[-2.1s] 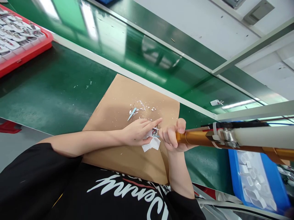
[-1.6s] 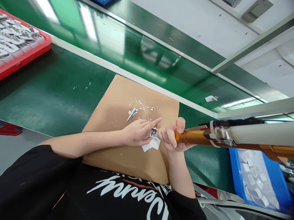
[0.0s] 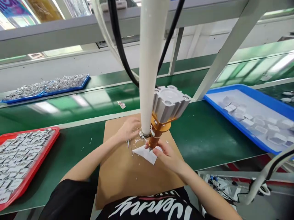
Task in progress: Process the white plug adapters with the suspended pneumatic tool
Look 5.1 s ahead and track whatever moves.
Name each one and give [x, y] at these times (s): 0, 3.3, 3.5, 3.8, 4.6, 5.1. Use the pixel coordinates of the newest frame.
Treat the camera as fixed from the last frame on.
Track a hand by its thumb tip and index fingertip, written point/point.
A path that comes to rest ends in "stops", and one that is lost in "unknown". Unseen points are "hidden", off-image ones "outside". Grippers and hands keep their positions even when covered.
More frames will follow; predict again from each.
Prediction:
orange pneumatic dispenser with white tube: [155, 119] [147, 105] [149, 102] [147, 103] [149, 104] [146, 106]
white plug adapter: hidden hidden [123, 105] [123, 123] [111, 130] [109, 128]
right hand: [153, 149]/[147, 145] [140, 135]/[140, 121] [141, 122]/[142, 111] [136, 114]/[135, 111] stops

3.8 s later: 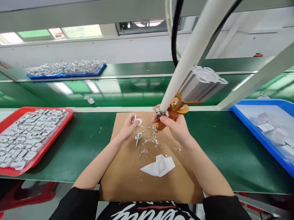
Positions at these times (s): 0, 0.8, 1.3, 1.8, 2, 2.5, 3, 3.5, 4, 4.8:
orange pneumatic dispenser with white tube: [174, 105] [176, 106] [173, 109] [167, 112] [163, 118] [156, 122] stops
white plug adapter: [138, 120] [127, 128] [124, 126] [140, 134] [146, 140] stops
left hand: [140, 120]/[139, 119] [125, 131]/[132, 122] [127, 128]/[128, 122] [142, 138]/[143, 131] [149, 146]/[149, 138] [150, 147]/[151, 139] [150, 146]/[150, 138] [150, 147]/[150, 139] [149, 146]/[150, 139] [149, 147]/[148, 138]
right hand: [158, 115]/[156, 110] [161, 113]/[158, 112] [160, 115]/[157, 112] [161, 120]/[151, 115] [163, 126]/[150, 125] [160, 127]/[150, 131] [158, 126]/[150, 131] [157, 126]/[156, 132] [157, 126]/[152, 132] [157, 124]/[153, 131]

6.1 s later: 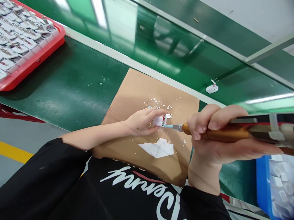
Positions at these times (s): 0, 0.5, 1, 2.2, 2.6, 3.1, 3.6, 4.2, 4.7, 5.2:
orange pneumatic dispenser with white tube: [255, 131] [256, 133] [255, 133] outside outside outside outside outside [293, 141] outside
white plug adapter: [160, 120] [160, 120] [160, 120] [211, 46] hidden hidden hidden hidden hidden hidden
white plug adapter: [212, 89] [212, 89] [212, 89] [212, 89] [226, 70] [208, 118] [159, 120] [159, 123] stops
left hand: [158, 124]/[168, 114] [156, 124]/[167, 113] [157, 123]/[168, 113] [162, 62]/[161, 51] [174, 72]/[181, 68] [159, 101]/[163, 95] [156, 119]/[161, 113] [160, 125]/[163, 118] stops
right hand: [280, 145]/[214, 127] [265, 143]/[214, 130] [269, 141]/[211, 127] [249, 156]/[212, 136] [255, 149]/[211, 130] [250, 148]/[207, 127] [244, 132]/[207, 118] [257, 146]/[210, 124] [258, 147]/[207, 127] [261, 148]/[208, 132]

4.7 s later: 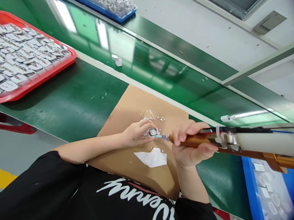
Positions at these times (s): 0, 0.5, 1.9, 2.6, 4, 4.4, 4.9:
orange pneumatic dispenser with white tube: [232, 141] [233, 141] [232, 136] [232, 136] [273, 148] [267, 135] [275, 149]
white plug adapter: [153, 132] [154, 132] [154, 130] [155, 130] [172, 88] stops
white plug adapter: [226, 119] [226, 119] [226, 119] [226, 119] [226, 119] [207, 100] [246, 129]
left hand: [154, 137]/[157, 130] [154, 137]/[157, 129] [153, 134]/[157, 125] [154, 134]/[157, 126] [148, 83]/[152, 78] [169, 92]/[177, 85] [167, 100]/[170, 96]
right hand: [215, 146]/[188, 135] [215, 146]/[190, 139] [216, 139]/[192, 133] [216, 140]/[193, 135] [211, 150]/[193, 140] [211, 144]/[192, 135] [216, 155]/[194, 143]

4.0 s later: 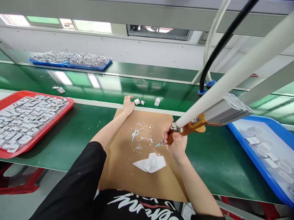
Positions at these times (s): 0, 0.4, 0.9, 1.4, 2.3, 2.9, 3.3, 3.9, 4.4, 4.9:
orange pneumatic dispenser with white tube: [202, 115] [196, 109] [200, 115] [187, 121] [182, 125] [176, 130] [174, 129] stops
white plug adapter: [158, 101] [154, 101] [150, 107] [119, 126] [144, 139] [146, 145] stops
left hand: [131, 103]/[133, 98] [150, 104]/[153, 97] [148, 110]/[149, 106] [118, 132]/[122, 130] [147, 147]/[153, 141] [145, 150]/[154, 145] stops
right hand: [173, 131]/[166, 131] [171, 126]/[164, 127] [173, 131]/[166, 132] [168, 129]/[162, 130] [169, 131]/[162, 132] [169, 135]/[160, 135] [169, 136]/[159, 135] [169, 135]/[161, 135] stops

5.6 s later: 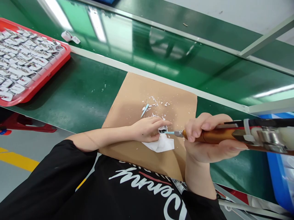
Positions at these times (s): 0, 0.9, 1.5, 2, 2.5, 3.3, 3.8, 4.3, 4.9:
orange pneumatic dispenser with white tube: [252, 135] [253, 136] [255, 135] [264, 138] outside outside [287, 148] [286, 154] [290, 133]
white plug adapter: [163, 129] [165, 130] [167, 130] [168, 117] [156, 60] [146, 51] stops
white wiping cloth: [160, 144] [160, 144] [160, 144] [160, 144] [160, 144] [161, 145] [164, 132] [166, 144] [165, 139]
left hand: [159, 133]/[170, 124] [158, 133]/[172, 127] [159, 133]/[172, 127] [156, 120]/[164, 109] [154, 66]/[155, 56] [162, 131]/[161, 134] [164, 129]/[164, 132] [168, 141]/[165, 139] [164, 137]/[164, 134]
right hand: [245, 143]/[207, 129] [246, 143]/[208, 133] [247, 142]/[208, 130] [247, 144]/[206, 132] [234, 140]/[204, 127] [243, 146]/[210, 134] [246, 152]/[209, 137] [246, 159]/[207, 141] [244, 137]/[214, 127]

